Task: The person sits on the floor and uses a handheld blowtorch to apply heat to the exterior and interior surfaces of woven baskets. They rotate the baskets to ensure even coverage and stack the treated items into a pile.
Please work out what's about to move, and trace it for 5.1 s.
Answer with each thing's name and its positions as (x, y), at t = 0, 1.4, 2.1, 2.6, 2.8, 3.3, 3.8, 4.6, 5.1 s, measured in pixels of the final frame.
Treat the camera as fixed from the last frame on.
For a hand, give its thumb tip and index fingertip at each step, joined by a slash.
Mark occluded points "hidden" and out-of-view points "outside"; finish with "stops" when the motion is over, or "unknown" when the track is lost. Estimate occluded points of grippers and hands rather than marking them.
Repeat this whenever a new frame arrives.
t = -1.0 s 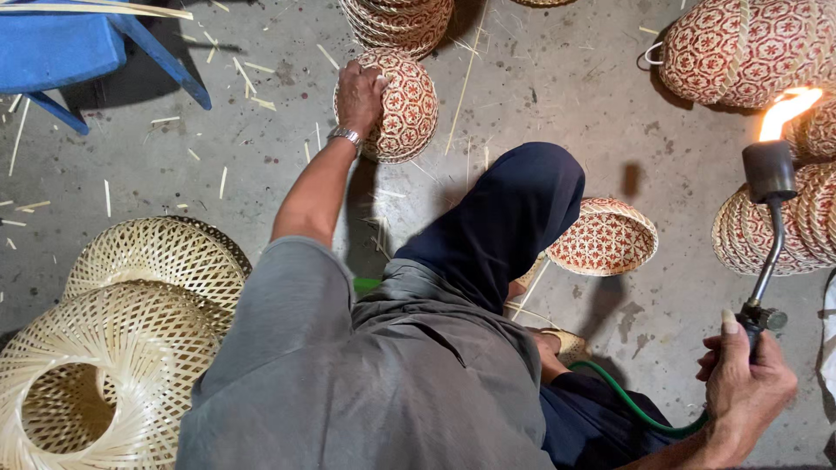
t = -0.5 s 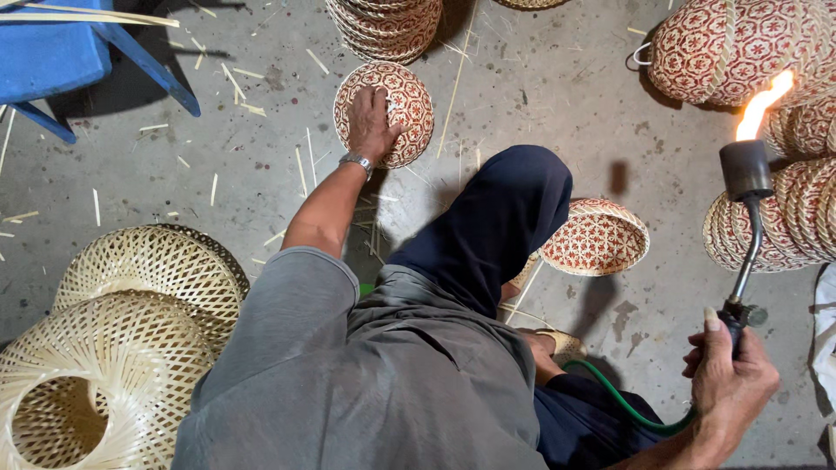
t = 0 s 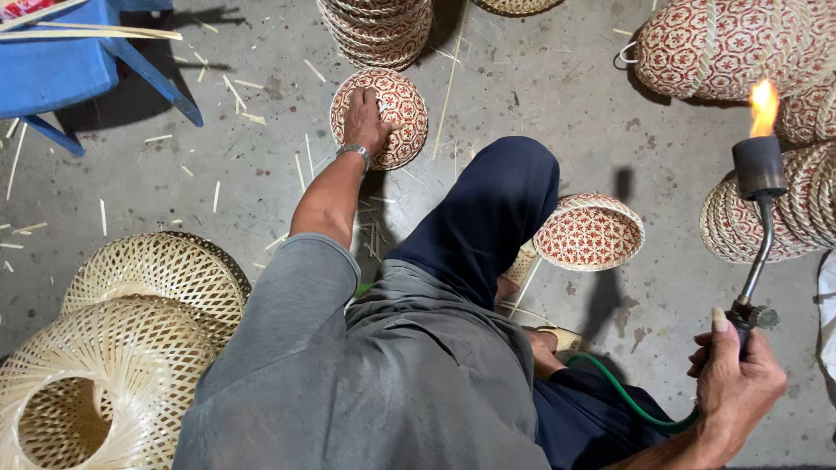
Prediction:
blowtorch with green hose: (765, 243) outside (733, 278) (741, 271) (760, 272) (785, 275) (773, 240) (786, 266) (760, 280)
red-patterned woven bowl basket: (588, 232) (594, 235) (673, 133) (696, 104) (700, 120) (705, 149) (703, 188) (681, 171) (695, 141)
red-patterned domed woven lid: (379, 119) (387, 134) stops
left hand: (397, 127)/(373, 93) (565, 234)/(548, 208) (589, 152)/(592, 153) (595, 126)/(603, 123) (599, 127)/(604, 133) (610, 133)/(604, 138) (619, 156)/(616, 157) (602, 131)/(608, 123) (600, 142)/(605, 142)
right hand: (719, 316)/(710, 333) (775, 346)/(754, 345) (708, 338)/(705, 340) (708, 332)/(704, 343) (720, 330)/(712, 348) (743, 331)/(732, 353) (739, 303)/(740, 314) (747, 323)/(747, 339) (719, 339)/(720, 341)

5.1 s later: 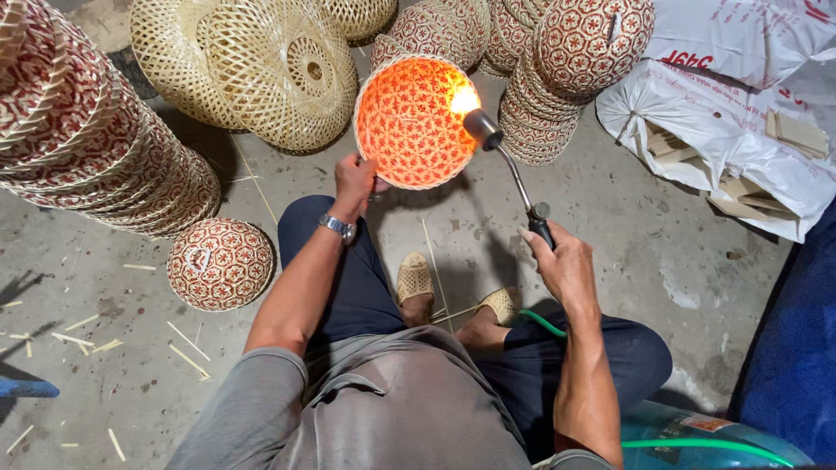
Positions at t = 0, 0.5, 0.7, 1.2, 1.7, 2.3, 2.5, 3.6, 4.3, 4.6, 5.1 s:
blowtorch with green hose: (516, 178) (554, 118) (566, 117) (538, 135) (513, 169) (516, 164) (511, 176) (470, 203) (502, 184) (496, 186) (479, 187)
red-patterned woven bowl basket: (415, 121) (461, 158) (472, 173) (456, 197) (422, 157) (407, 128) (397, 116) (392, 104) (393, 110) (406, 114) (432, 124)
left hand: (375, 158)/(380, 155) (433, 212)/(434, 202) (427, 214)/(415, 198) (406, 176)/(411, 175) (374, 164)/(379, 151) (361, 149)/(361, 135) (354, 147)/(353, 133) (364, 147)/(356, 136) (372, 157)/(364, 157) (375, 161)/(370, 159) (389, 169)/(386, 163)
right hand: (526, 233)/(534, 232) (506, 190)/(528, 201) (526, 189)/(541, 202) (540, 196)/(546, 208) (527, 221)/(544, 227) (531, 217)/(548, 225) (529, 225)/(549, 235) (503, 248)/(514, 246) (518, 238)/(537, 242) (517, 236)/(536, 241) (499, 230)/(517, 232)

